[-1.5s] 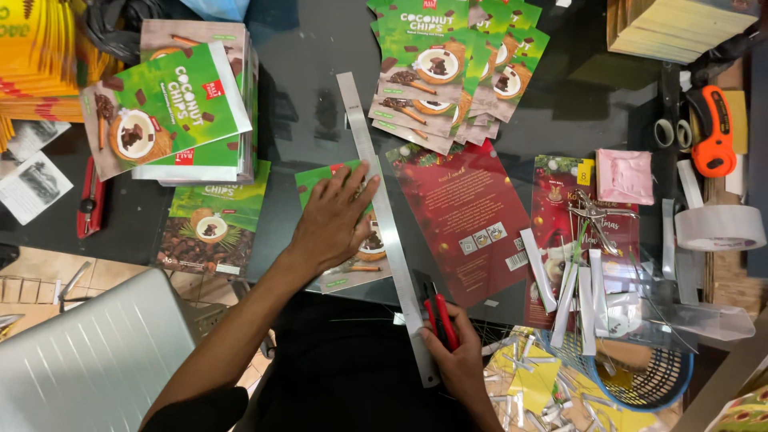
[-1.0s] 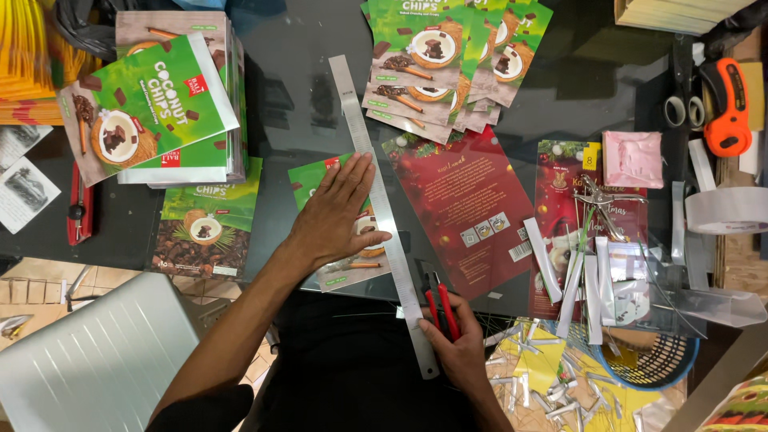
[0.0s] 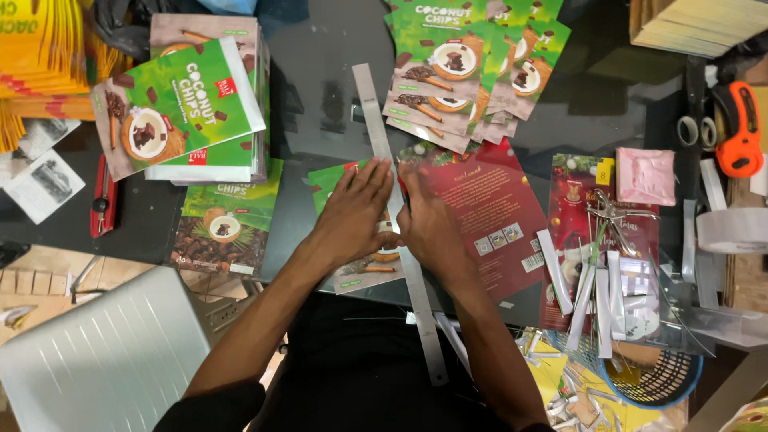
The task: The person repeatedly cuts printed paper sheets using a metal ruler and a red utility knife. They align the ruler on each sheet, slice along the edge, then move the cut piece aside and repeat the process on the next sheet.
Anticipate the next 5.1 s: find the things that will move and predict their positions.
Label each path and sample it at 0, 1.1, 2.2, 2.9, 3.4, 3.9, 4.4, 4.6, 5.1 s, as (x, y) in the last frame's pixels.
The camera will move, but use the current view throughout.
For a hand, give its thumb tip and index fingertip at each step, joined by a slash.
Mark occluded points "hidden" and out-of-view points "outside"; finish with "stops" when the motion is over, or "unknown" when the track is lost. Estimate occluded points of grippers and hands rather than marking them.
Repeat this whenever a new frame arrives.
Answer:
long metal ruler: (400, 224) (405, 233) (405, 224) (406, 223) (406, 224) (408, 226) (432, 236) (452, 238) (425, 231)
red utility knife: (404, 186) (460, 323) (458, 317) (443, 228) (424, 247) (537, 354) (506, 309) (539, 304) (496, 304)
green coconut chips printed sheet: (358, 227) (339, 217) (346, 231) (346, 232) (347, 234) (347, 240) (355, 303) (366, 283) (355, 256)
left hand: (405, 245)/(392, 177) (337, 262)/(382, 229) (413, 256)/(402, 193) (420, 258)/(402, 193) (415, 260)/(403, 197) (441, 415)/(466, 416) (368, 318)/(369, 232) (356, 296)/(364, 250) (307, 308)/(353, 300)
right hand: (404, 206)/(396, 163) (443, 334)/(446, 317) (440, 327)/(449, 306) (441, 244)/(447, 201) (430, 281)/(427, 229) (516, 362)/(527, 349) (488, 323)/(493, 293) (520, 319)/(517, 299) (468, 335)/(483, 289)

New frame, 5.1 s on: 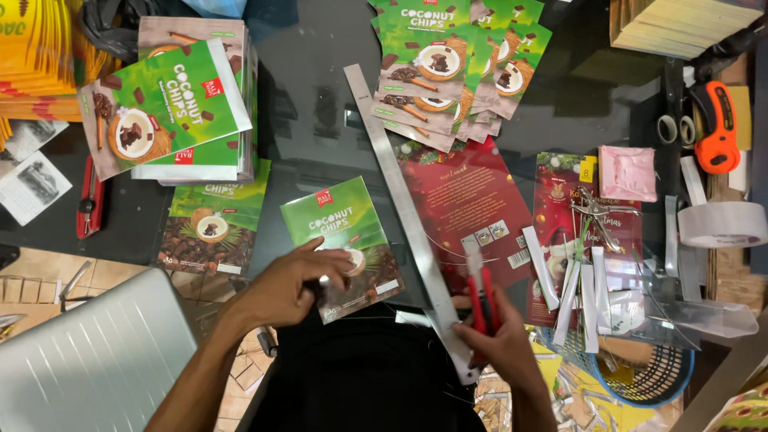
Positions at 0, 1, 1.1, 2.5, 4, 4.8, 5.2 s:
long metal ruler: (410, 224) (388, 223) (388, 223) (387, 224) (400, 221) (393, 226) (387, 226)
red utility knife: (482, 298) (442, 307) (443, 306) (394, 189) (454, 303) (458, 319) (449, 310)
green coconut chips printed sheet: (342, 250) (345, 228) (344, 229) (348, 231) (329, 275) (464, 54) (464, 54)
green coconut chips printed sheet: (164, 109) (164, 109) (164, 109) (164, 109) (164, 109) (246, 175) (317, 244)
left hand: (294, 301)/(340, 294) (398, 255)/(383, 176) (398, 261)/(382, 177) (389, 257)/(382, 183) (334, 318)/(356, 304) (302, 213)/(295, 209) (368, 256)/(366, 215)
right hand: (455, 329)/(470, 283) (421, 317)/(429, 297) (423, 318)/(431, 296) (392, 216)/(385, 167) (447, 317)/(443, 292) (438, 329)/(437, 310) (425, 328)/(434, 299)

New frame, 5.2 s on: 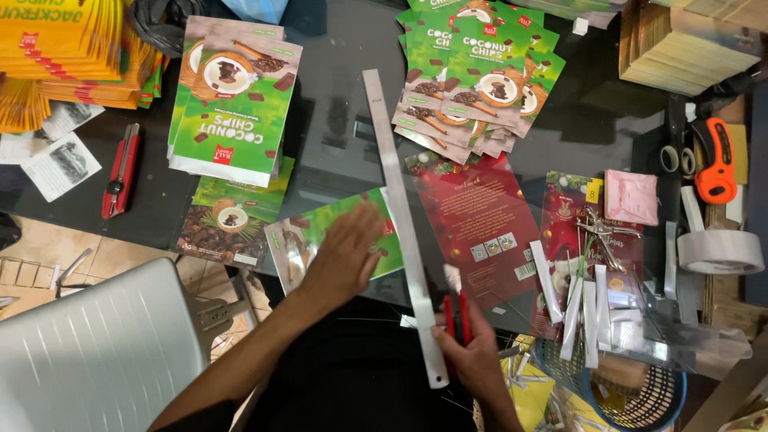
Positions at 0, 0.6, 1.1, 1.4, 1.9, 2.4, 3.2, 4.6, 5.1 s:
red utility knife: (457, 314) (449, 319) (448, 319) (435, 227) (413, 218) (491, 355) (448, 323) stops
green coconut chips printed sheet: (336, 241) (353, 223) (353, 220) (353, 222) (349, 222) (344, 230) (358, 236) (360, 227) (359, 227)
left hand: (383, 256)/(385, 216) (407, 254)/(397, 190) (408, 254)/(397, 188) (412, 255)/(397, 192) (402, 257)/(396, 195) (407, 320)/(447, 349) (382, 210)/(386, 179) (409, 260)/(396, 178) (408, 260)/(395, 178)
right hand: (433, 330)/(442, 303) (428, 328)/(435, 310) (433, 330)/(440, 310) (431, 247)/(440, 200) (407, 236)/(404, 198) (476, 362)/(485, 347) (428, 334)/(440, 314) (435, 328)/(441, 312) (434, 328)/(440, 314)

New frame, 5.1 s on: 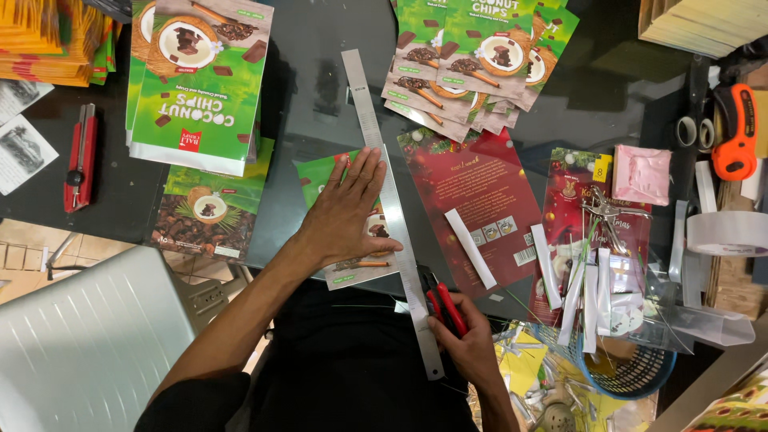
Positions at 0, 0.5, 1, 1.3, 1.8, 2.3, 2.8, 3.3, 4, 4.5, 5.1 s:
long metal ruler: (394, 215) (394, 217) (394, 213) (395, 216) (395, 221) (391, 228) (391, 222) (391, 220) (394, 220) (396, 221) (405, 229)
red utility knife: (446, 308) (411, 176) (419, 246) (472, 372) (449, 319) (440, 315) (440, 310) (460, 303) (402, 196) (538, 363) (463, 309)
green coconut chips printed sheet: (347, 218) (350, 220) (349, 218) (350, 220) (350, 222) (326, 221) (324, 222) (326, 221) (328, 222) (324, 224) (325, 261)
left hand: (402, 250)/(386, 162) (405, 265)/(387, 166) (402, 258)/(386, 167) (408, 258)/(394, 169) (355, 262)/(391, 240) (364, 235)/(376, 182) (398, 248)/(385, 178) (399, 249)/(385, 177) (393, 245)/(387, 181) (422, 267)/(440, 202) (334, 270)/(341, 186)
right hand: (430, 319)/(436, 304) (409, 200)/(412, 155) (419, 278)/(418, 232) (463, 385)/(463, 343) (436, 330)/(437, 307) (424, 324)/(433, 301) (424, 318)/(432, 298) (444, 310)/(451, 284) (392, 230)/(401, 179) (520, 365)/(554, 347) (444, 318)/(451, 302)

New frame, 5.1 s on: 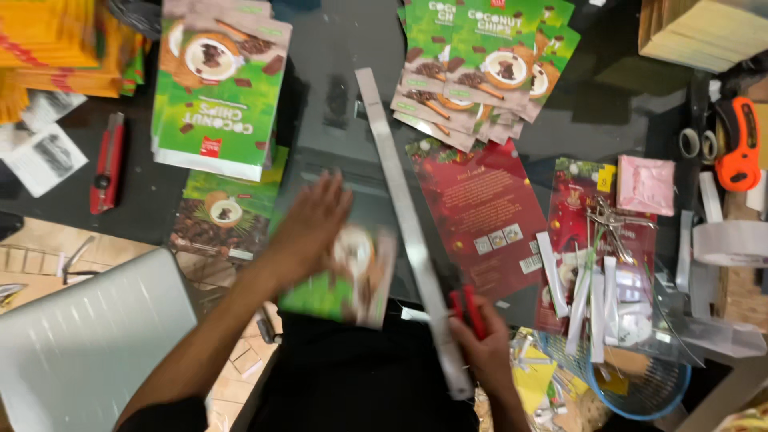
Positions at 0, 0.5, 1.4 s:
long metal ruler: (413, 234) (438, 227) (405, 233)
red utility knife: (469, 312) (508, 292) (456, 313)
green coconut chips printed sheet: (334, 264) (373, 239) (360, 224)
left hand: (343, 271)/(351, 190) (333, 269)/(381, 267) (408, 236)/(393, 169)
right hand: (450, 321)/(457, 305) (484, 310)/(496, 284) (436, 323)/(448, 301)

